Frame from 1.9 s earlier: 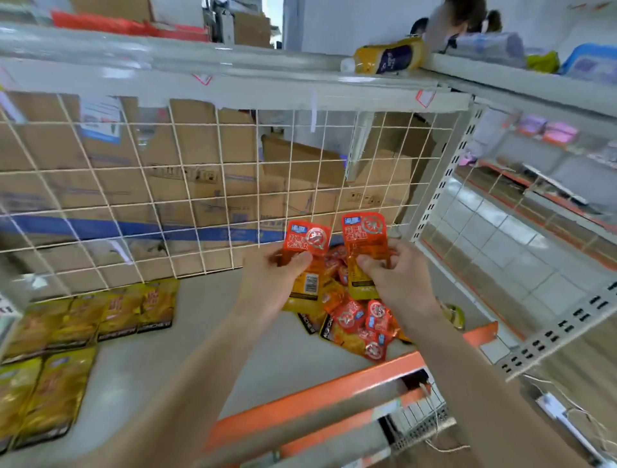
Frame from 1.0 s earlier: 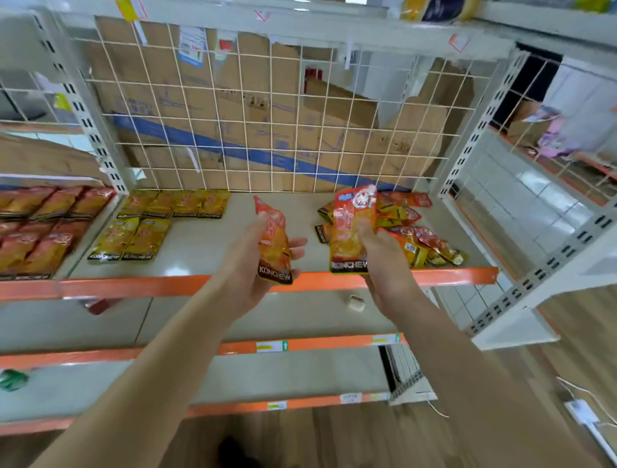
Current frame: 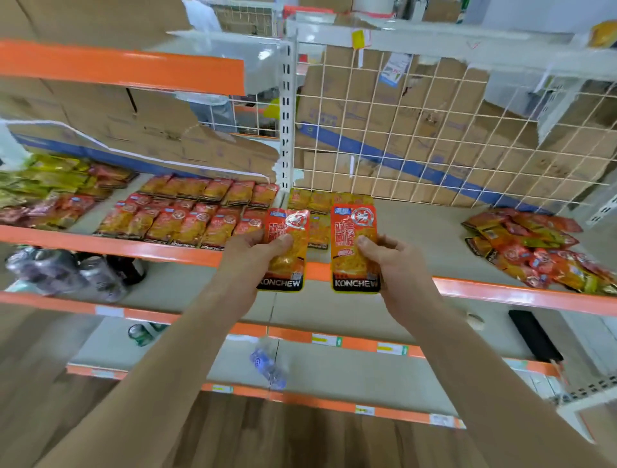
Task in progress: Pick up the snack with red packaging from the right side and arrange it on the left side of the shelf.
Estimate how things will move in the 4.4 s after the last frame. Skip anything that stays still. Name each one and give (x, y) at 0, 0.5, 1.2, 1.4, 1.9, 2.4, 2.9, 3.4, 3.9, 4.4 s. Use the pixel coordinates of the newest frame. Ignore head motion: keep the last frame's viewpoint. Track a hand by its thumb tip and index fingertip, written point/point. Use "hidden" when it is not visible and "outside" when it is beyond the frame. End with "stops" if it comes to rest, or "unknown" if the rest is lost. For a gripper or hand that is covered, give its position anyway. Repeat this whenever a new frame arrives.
red KONCHEW snack packet: (285, 249) (222, 250) (184, 215) (183, 207) (138, 193) (76, 187) (103, 186) (137, 180) (161, 179) (169, 184)
red KONCHEW snack packet: (354, 248) (276, 246) (229, 198) (232, 192) (187, 178) (115, 175) (142, 188) (163, 180) (183, 183) (182, 184)
left hand: (292, 240)/(292, 237) (233, 231)/(218, 227) (183, 198)/(175, 197) (182, 191)/(170, 189) (140, 180)/(132, 176) (77, 172)/(75, 172) (109, 178)/(95, 171) (138, 173)/(140, 174) (164, 171)/(162, 171) (171, 174)/(162, 175)
right hand: (352, 240)/(354, 238) (293, 248)/(290, 242) (242, 201)/(237, 200) (244, 195)/(239, 194) (203, 182)/(199, 186) (133, 177)/(139, 187) (166, 197)/(149, 194) (179, 182)/(182, 176) (199, 179)/(202, 169) (198, 181)/(200, 178)

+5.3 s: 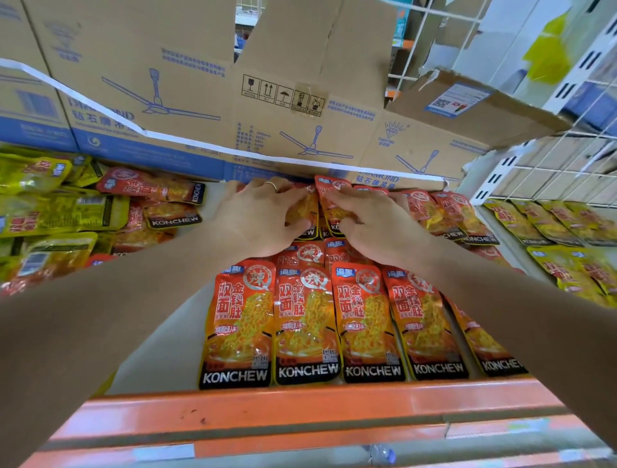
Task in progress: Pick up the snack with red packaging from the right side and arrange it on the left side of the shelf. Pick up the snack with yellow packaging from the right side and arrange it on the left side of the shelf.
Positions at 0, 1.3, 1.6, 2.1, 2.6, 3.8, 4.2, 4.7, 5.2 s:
red KONCHEW snack packet: (305, 207) (287, 207) stops
red KONCHEW snack packet: (335, 204) (311, 205) stops
yellow KONCHEW snack packet: hidden hidden hidden hidden outside (18, 212) (24, 212) outside outside
left hand: (313, 214)/(307, 182) (378, 193)/(355, 142) unknown
right hand: (344, 214)/(326, 186) (468, 159)/(452, 105) unknown

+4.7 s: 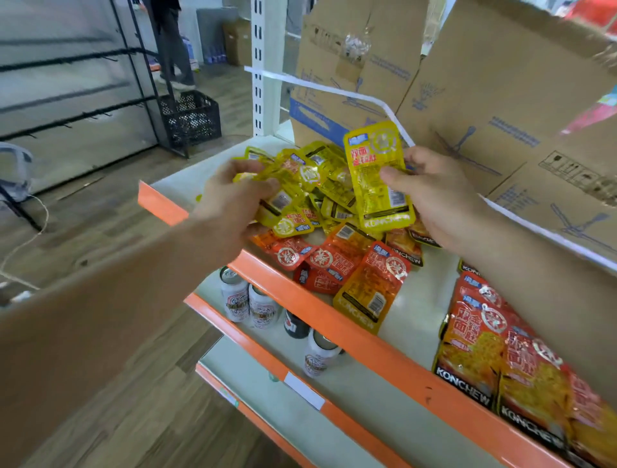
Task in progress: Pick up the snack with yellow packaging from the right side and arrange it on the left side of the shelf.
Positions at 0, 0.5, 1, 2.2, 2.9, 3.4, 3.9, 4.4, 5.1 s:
yellow KONCHEW snack packet: (268, 198) (372, 262) hidden hidden hidden hidden hidden hidden outside
yellow KONCHEW snack packet: (379, 178) (515, 288) hidden hidden hidden hidden hidden hidden outside
left hand: (275, 186)/(264, 170) (369, 285)/(360, 236) unknown
right hand: (374, 168)/(373, 163) (528, 296)/(488, 264) unknown

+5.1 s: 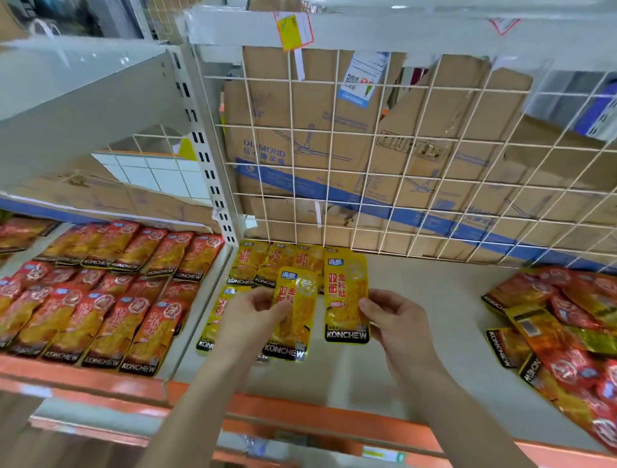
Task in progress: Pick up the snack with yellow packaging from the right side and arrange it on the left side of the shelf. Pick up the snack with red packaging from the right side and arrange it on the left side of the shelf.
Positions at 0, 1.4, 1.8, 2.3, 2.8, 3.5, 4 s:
yellow KONCHEW snack packet: (346, 296) (336, 321) (336, 316) (334, 316) stops
left hand: (286, 302)/(291, 304) (255, 351)/(263, 321) (259, 353)/(258, 321) (260, 349)/(259, 314) (273, 358)/(283, 334) (270, 355)/(275, 321) (307, 307)/(308, 264)
right hand: (360, 305)/(360, 297) (312, 347)/(317, 319) (294, 365)/(297, 327) (297, 358)/(299, 321) (322, 351)/(316, 321) (314, 343)/(325, 311) (351, 312)/(371, 277)

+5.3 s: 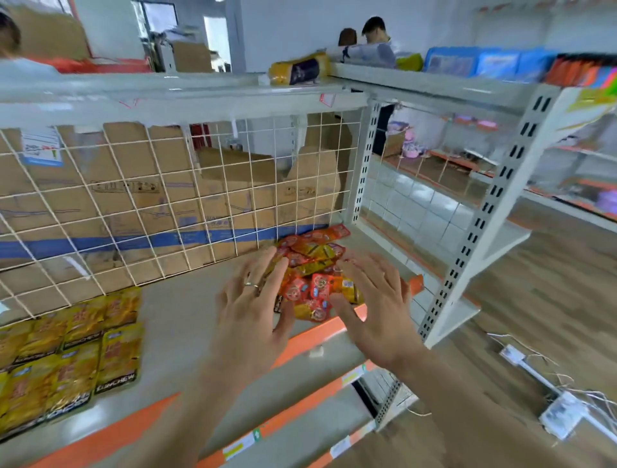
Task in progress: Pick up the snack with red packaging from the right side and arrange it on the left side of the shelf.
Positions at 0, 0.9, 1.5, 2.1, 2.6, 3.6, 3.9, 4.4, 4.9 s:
red KONCHEW snack packet: hidden hidden hidden hidden hidden (307, 232) (298, 240) (306, 237) (297, 222)
red KONCHEW snack packet: hidden hidden hidden (333, 251) (333, 251) (333, 251) (333, 251) (340, 246) (352, 223)
left hand: (289, 302)/(281, 259) (297, 280)/(292, 250) (307, 272)/(301, 244) (335, 243)/(325, 228) (329, 244)/(320, 228) (311, 230)/(307, 227) (300, 236)/(296, 235) (308, 233)/(306, 232) (298, 218)/(299, 218)
right hand: (333, 291)/(337, 263) (328, 278)/(339, 256) (330, 256)/(338, 237) (347, 242)/(344, 234) (349, 244)/(345, 245) (341, 219)/(340, 218) (330, 249)/(345, 253) (348, 234)/(352, 231) (354, 209)/(356, 207)

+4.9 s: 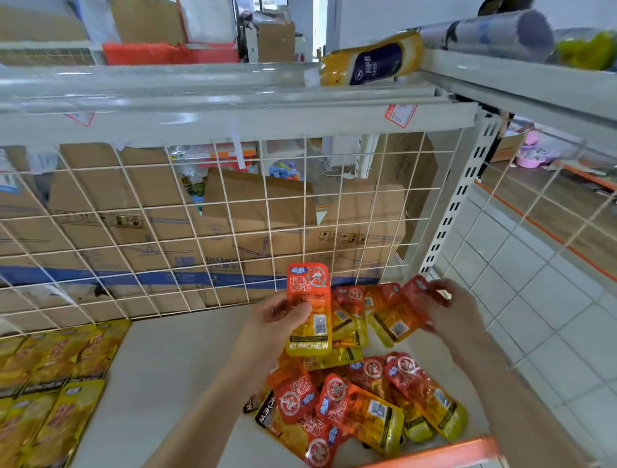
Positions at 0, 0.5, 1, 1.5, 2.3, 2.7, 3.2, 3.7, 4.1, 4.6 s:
red KONCHEW snack packet: (308, 309) (236, 327) (123, 367) (120, 384) outside outside outside outside outside outside
red KONCHEW snack packet: (405, 311) (304, 328) (234, 369) (240, 385) outside outside outside outside outside outside
left hand: (311, 304)/(316, 300) (236, 328)/(235, 313) (143, 353)/(150, 345) (118, 369)/(140, 371) outside outside outside outside outside outside
right hand: (414, 289)/(418, 285) (314, 288)/(301, 271) (189, 345)/(255, 313) (252, 346)/(241, 343) outside/(90, 466) outside outside outside outside outside

